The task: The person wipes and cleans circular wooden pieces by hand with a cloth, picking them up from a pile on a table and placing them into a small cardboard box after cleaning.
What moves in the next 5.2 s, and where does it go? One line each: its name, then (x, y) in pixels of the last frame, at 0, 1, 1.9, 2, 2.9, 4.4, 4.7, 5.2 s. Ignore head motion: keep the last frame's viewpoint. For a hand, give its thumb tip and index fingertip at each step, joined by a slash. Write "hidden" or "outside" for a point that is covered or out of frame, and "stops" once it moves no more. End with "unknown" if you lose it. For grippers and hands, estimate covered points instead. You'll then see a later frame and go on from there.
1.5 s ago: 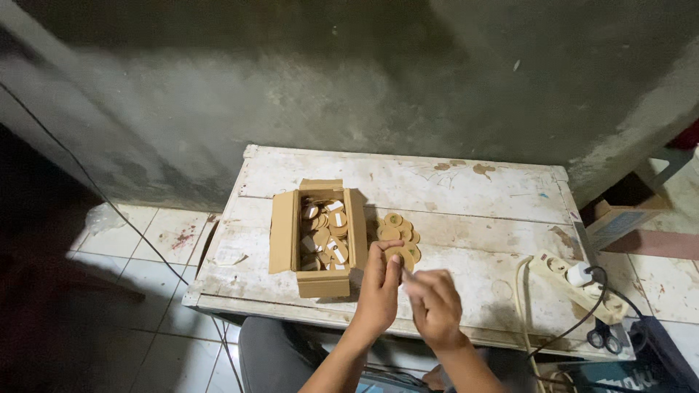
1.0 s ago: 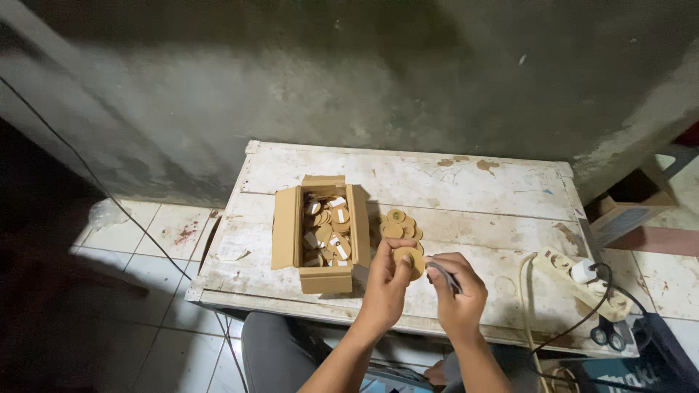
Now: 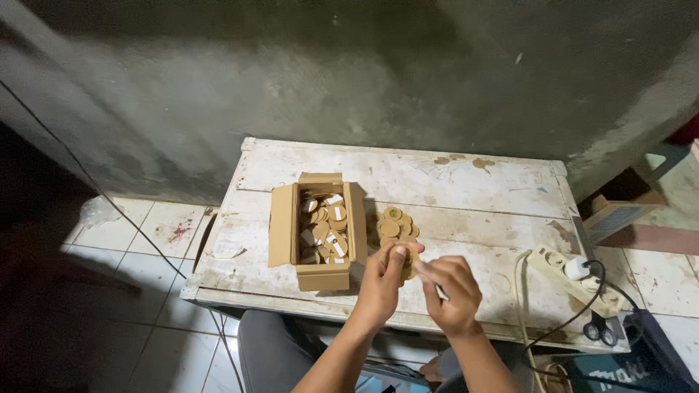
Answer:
folded gray abrasive cloth: (428, 277) (422, 274) (421, 280) (429, 265) (426, 267) (432, 273) (437, 270) (414, 267)
left hand: (401, 245)/(422, 252) (392, 240)/(415, 244) (393, 247)/(403, 246) (394, 245)/(402, 245) (397, 245)/(409, 245) (396, 251)/(395, 243) (384, 246)/(394, 243) (394, 252)/(404, 250)
right hand: (422, 274)/(416, 265) (415, 272)/(411, 262) (417, 284)/(402, 275) (421, 275)/(409, 262) (427, 260)/(412, 247) (429, 271)/(429, 267) (430, 264)/(428, 273) (415, 285)/(404, 273)

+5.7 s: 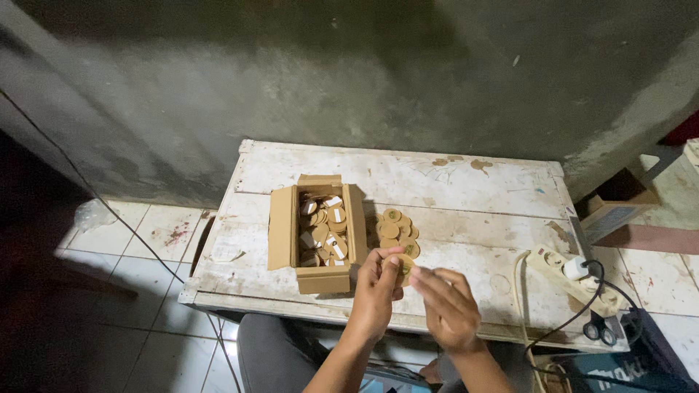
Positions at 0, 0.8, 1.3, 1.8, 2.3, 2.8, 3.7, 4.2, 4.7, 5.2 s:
folded gray abrasive cloth: (421, 274) (432, 267) (434, 268) (424, 274) (438, 253) (426, 272) (426, 279) (426, 276) (416, 267) (425, 271)
right hand: (426, 288)/(412, 280) (432, 281)/(417, 274) (428, 282)/(419, 273) (418, 290)/(408, 280) (444, 263)/(434, 252) (426, 288)/(411, 280) (423, 294)/(412, 288) (424, 290)/(412, 284) (408, 278)/(409, 270) (420, 288)/(414, 277)

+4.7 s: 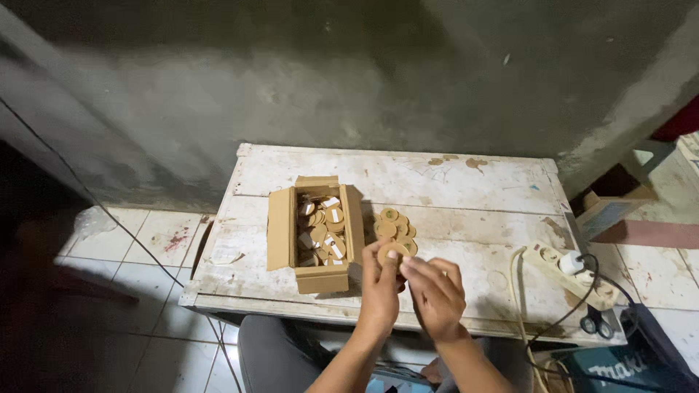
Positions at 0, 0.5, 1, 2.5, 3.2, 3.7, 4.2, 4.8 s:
folded gray abrasive cloth: (411, 262) (420, 266) (420, 270) (430, 241) (427, 270) (415, 275) (433, 242) (424, 269)
left hand: (391, 252)/(391, 246) (390, 255)/(393, 256) (391, 254)/(395, 254) (399, 254)/(405, 250) (395, 252)/(411, 251) (392, 253)/(408, 250) (397, 255)/(411, 253) (398, 252)/(414, 252)
right hand: (403, 273)/(404, 265) (415, 283)/(409, 272) (413, 288)/(403, 276) (439, 251)/(427, 241) (423, 284)/(410, 278) (416, 295)/(401, 286) (436, 257)/(430, 243) (427, 294)/(411, 280)

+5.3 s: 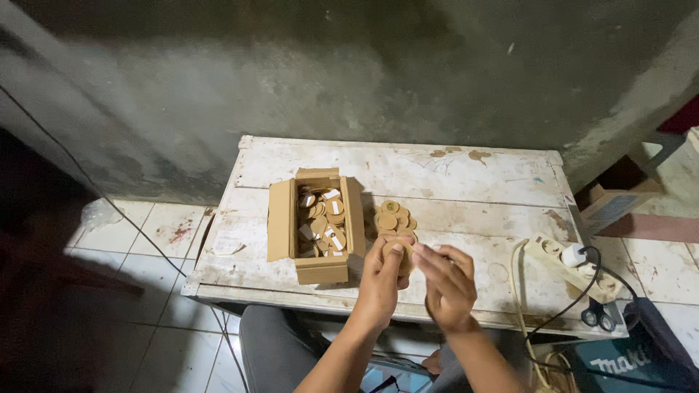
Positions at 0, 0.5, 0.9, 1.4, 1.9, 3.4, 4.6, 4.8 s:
folded gray abrasive cloth: (425, 252) (433, 237) (419, 255) (428, 262) (421, 268) (447, 265) (405, 289) (403, 273)
left hand: (397, 243)/(410, 246) (398, 245)/(411, 248) (396, 244)/(399, 254) (398, 241)/(406, 245) (397, 244)/(407, 249) (401, 257)/(395, 248) (393, 246)/(396, 252) (393, 243)/(396, 250)
right hand: (425, 268)/(415, 257) (441, 254)/(429, 239) (421, 266)/(411, 259) (417, 276)/(415, 269) (417, 283)/(403, 275) (436, 255)/(432, 252) (396, 306)/(389, 301) (413, 285)/(396, 280)

